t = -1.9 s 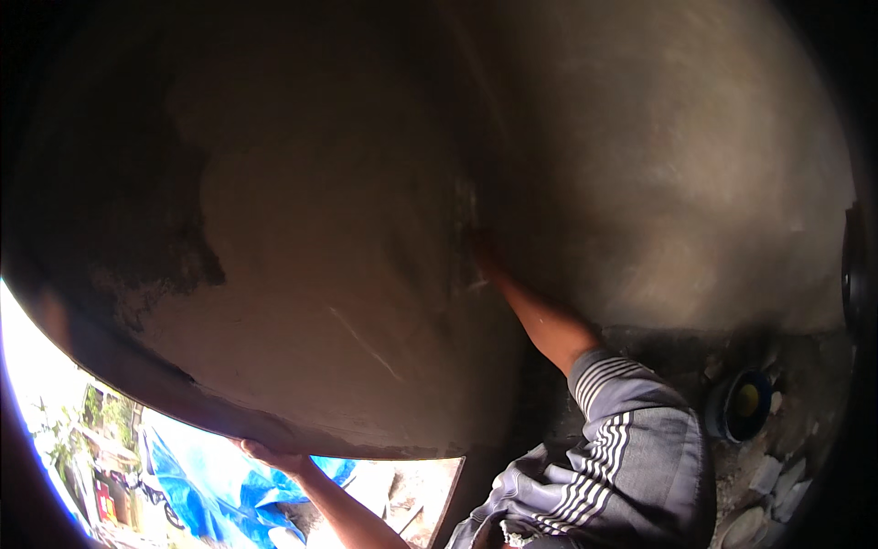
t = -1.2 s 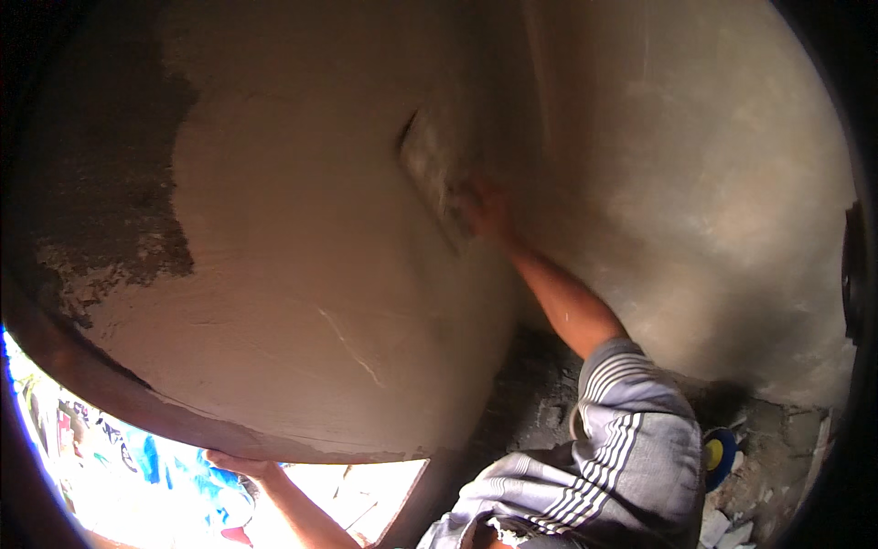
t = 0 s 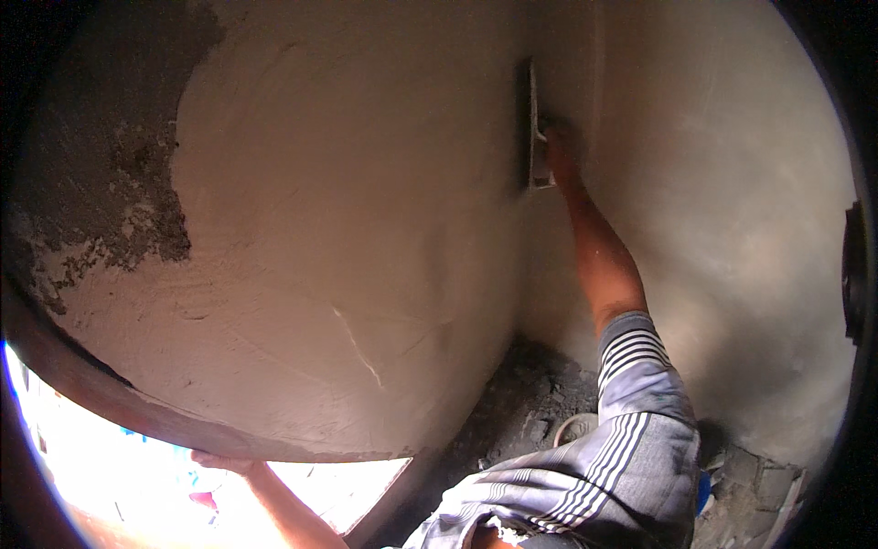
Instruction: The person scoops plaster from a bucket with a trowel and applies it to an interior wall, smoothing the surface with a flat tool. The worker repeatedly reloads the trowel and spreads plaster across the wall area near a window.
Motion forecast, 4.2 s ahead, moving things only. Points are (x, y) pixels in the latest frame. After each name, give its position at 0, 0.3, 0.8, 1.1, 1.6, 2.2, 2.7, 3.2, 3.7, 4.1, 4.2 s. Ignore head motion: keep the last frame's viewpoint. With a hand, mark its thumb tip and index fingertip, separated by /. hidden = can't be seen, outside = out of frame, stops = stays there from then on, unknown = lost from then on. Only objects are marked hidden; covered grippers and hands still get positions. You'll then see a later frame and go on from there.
long flat plastering trowel: (535, 126) (490, 121) (539, 61) (467, 67) (514, 19) (531, 25) (337, 128) (440, 151) (339, 263) (357, 50) outside
left hand: (182, 441)/(192, 418) (183, 439)/(190, 416) (193, 441)/(202, 402) (194, 451)/(202, 410) (201, 438)/(201, 393) (201, 439)/(203, 397) (201, 425)/(207, 394) (215, 416)/(186, 366) (218, 416)/(191, 355) (216, 429)/(187, 361) (216, 430)/(187, 361)
right hand: (543, 147)/(543, 136) (522, 149)/(523, 139) (550, 52)/(542, 58) (499, 78)/(493, 82) (539, 19)/(538, 15) (544, 19)/(543, 14) (422, 157)/(429, 146) (457, 130)/(455, 130) (369, 281)/(378, 225) (404, 83)/(428, 46) (406, 33)/outside

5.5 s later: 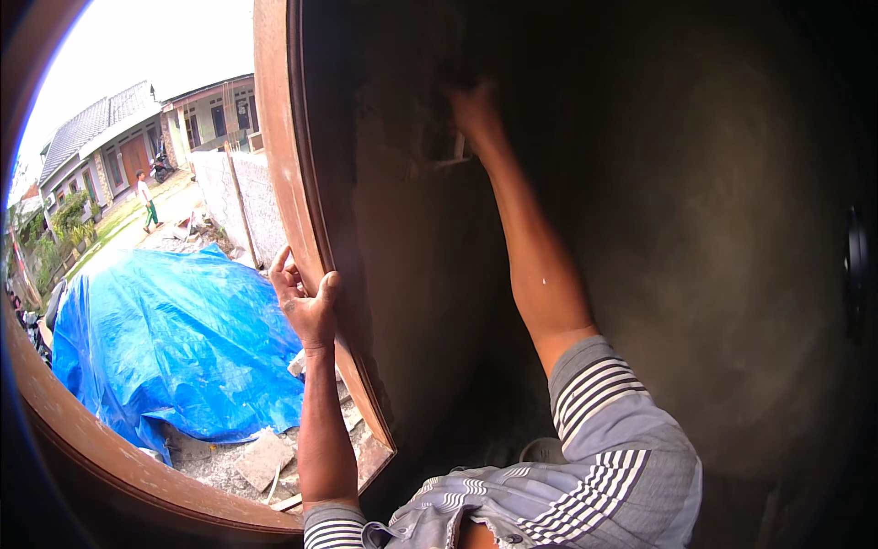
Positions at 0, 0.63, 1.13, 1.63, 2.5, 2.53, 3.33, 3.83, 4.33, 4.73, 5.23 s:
long flat plastering trowel: (442, 89) (416, 183) (490, 68) (493, 72) (491, 110) (487, 118) (430, 262) (403, 238) (421, 293) (467, 325) (453, 347)
left hand: (334, 272)/(289, 248) (324, 279)/(280, 251) (330, 284)/(284, 252) (328, 282)/(283, 251) (329, 283)/(281, 253) (329, 282)/(281, 252) (326, 271)/(285, 249) (322, 274)/(277, 249) (308, 273)/(272, 251) stops
right hand: (439, 85)/(459, 78) (430, 220)/(446, 204) (480, 47)/(489, 29) (492, 64)/(501, 52) (492, 104)/(502, 97) (485, 120)/(495, 111) (434, 292)/(452, 276) (417, 276)/(430, 258) (425, 318)/(439, 301) (457, 323)/(466, 310) (443, 332)/(451, 321)

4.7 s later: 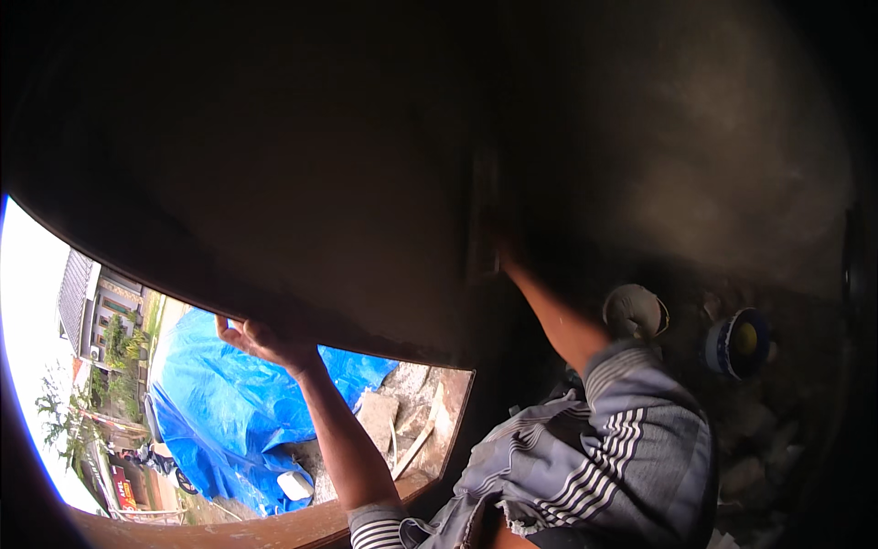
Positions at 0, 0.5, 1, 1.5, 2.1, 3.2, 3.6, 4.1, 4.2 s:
long flat plastering trowel: (483, 217) (480, 246) (397, 176) (440, 61) (448, 205) outside (282, 25) outside (158, 2)
left hand: (252, 304)/(233, 296) (264, 301)/(232, 306) (254, 309)/(228, 301) (268, 292)/(231, 291) (266, 302)/(230, 297) (267, 299)/(234, 291) (271, 298)/(239, 289) (267, 305)/(236, 293) (269, 306)/(239, 293)
right hand: (470, 221)/(475, 200) (461, 237)/(465, 218) (411, 150)/(415, 117) (480, 41)/(440, 41) (477, 177)/(473, 177) outside (268, 19)/(288, 0) outside outside

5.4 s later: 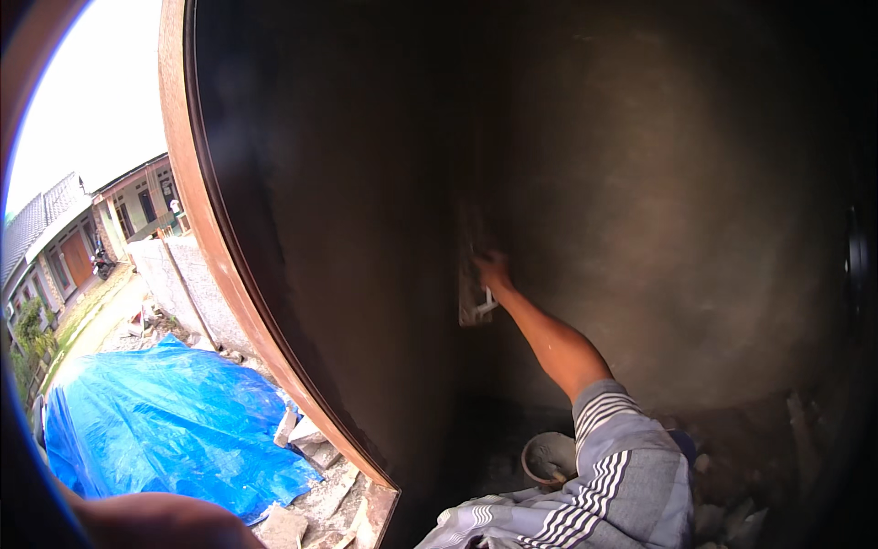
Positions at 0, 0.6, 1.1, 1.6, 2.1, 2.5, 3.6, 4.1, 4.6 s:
long flat plastering trowel: (475, 264) (526, 364) (528, 395) (481, 440) (520, 440) (474, 469) (474, 465) (478, 469) (485, 469)
small scraper with yellowish handle: (554, 474) (554, 474) (554, 474) (554, 474) (554, 474) (554, 474) (551, 470) (553, 445) (542, 478)
right hand: (472, 254)/(477, 251) (532, 352)/(536, 359) (532, 393)/(518, 390) (484, 445)/(470, 445) (532, 461)/(521, 457) (568, 473)/(570, 476) (560, 473)/(561, 471) (560, 453)/(561, 454) (548, 483)/(554, 478)

